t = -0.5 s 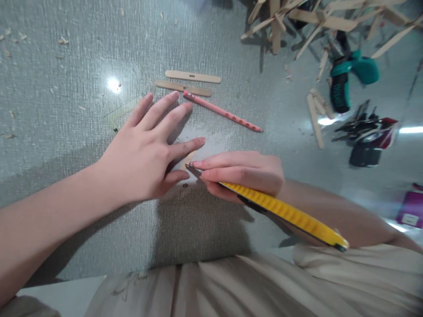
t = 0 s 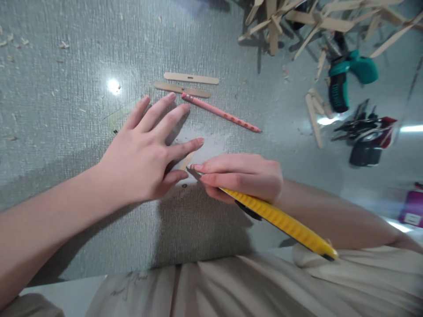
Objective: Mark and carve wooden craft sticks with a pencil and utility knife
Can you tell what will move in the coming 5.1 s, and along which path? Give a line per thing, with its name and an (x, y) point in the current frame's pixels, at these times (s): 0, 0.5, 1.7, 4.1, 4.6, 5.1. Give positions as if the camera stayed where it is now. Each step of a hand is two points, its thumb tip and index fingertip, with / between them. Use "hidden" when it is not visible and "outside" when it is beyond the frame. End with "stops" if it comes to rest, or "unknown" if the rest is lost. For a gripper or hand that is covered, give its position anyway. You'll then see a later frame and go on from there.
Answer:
yellow and black utility knife: (261, 210) (271, 199) (264, 205) (299, 169) (302, 185) (293, 177)
right hand: (199, 179)/(216, 201) (206, 185)/(202, 186) (201, 184)/(207, 196) (256, 151)/(235, 151) (239, 154)/(233, 161) (243, 154)/(236, 161)

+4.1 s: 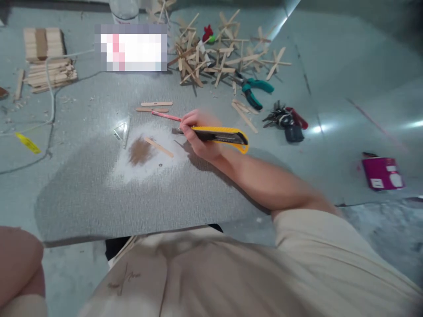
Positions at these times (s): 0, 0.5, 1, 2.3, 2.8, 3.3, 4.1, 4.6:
right hand: (186, 129)/(183, 135) (180, 133)/(180, 138) (181, 132)/(180, 137) (183, 125)/(183, 131) (182, 128)/(182, 132) (183, 127)/(182, 131) (187, 127)/(184, 129) (177, 137)/(176, 136)

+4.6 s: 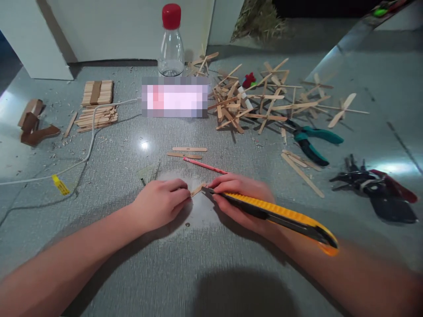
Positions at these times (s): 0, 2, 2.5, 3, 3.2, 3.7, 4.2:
yellow and black utility knife: (270, 212) hidden (240, 225) (244, 222) (239, 220) (233, 225) hidden
flat wooden craft stick: (194, 192) (188, 199) (187, 198) stops
left hand: (188, 197)/(188, 197) (187, 209)/(202, 186) (187, 209)/(203, 185) (185, 207)/(200, 184) stops

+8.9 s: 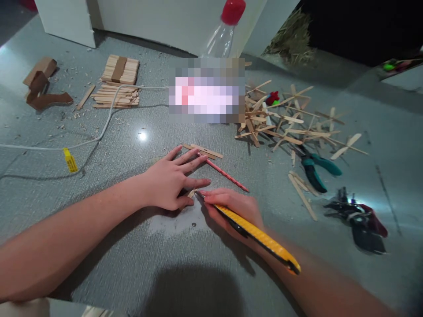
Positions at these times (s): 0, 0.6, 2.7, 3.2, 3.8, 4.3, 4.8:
yellow and black utility knife: (250, 222) (249, 223) (244, 233) (245, 226) (252, 229) (271, 247) (268, 222)
flat wooden craft stick: (192, 193) (192, 192) (192, 193) (192, 193) (191, 192) (201, 194) (200, 192)

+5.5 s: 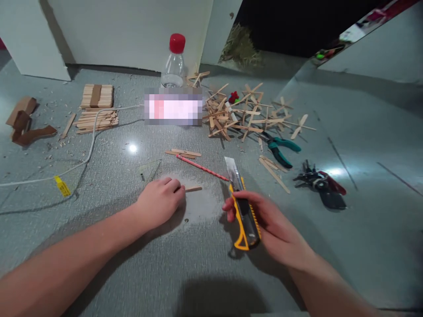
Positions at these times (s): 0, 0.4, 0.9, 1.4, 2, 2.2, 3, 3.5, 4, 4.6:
yellow and black utility knife: (242, 208) (232, 236) (219, 236) (219, 235) (214, 232) (213, 231) (212, 224) (210, 222) (209, 219) (212, 226)
flat wooden craft stick: (188, 189) (196, 198) (197, 199) (196, 199) (195, 199) (196, 196) stops
left hand: (180, 194)/(179, 193) (187, 207)/(186, 206) (188, 209)/(187, 211) (188, 209)/(186, 211) (188, 207)/(185, 211) (187, 204)/(182, 210) (186, 205)/(188, 205) (186, 204)/(187, 207) stops
right hand: (241, 218)/(232, 196) (233, 246)/(227, 223) (223, 248)/(213, 221) (224, 248)/(212, 222) (220, 247)/(209, 221) (216, 245)/(207, 221) (218, 240)/(207, 220) (217, 240)/(206, 220) (215, 236)/(204, 216) (216, 243)/(207, 218)

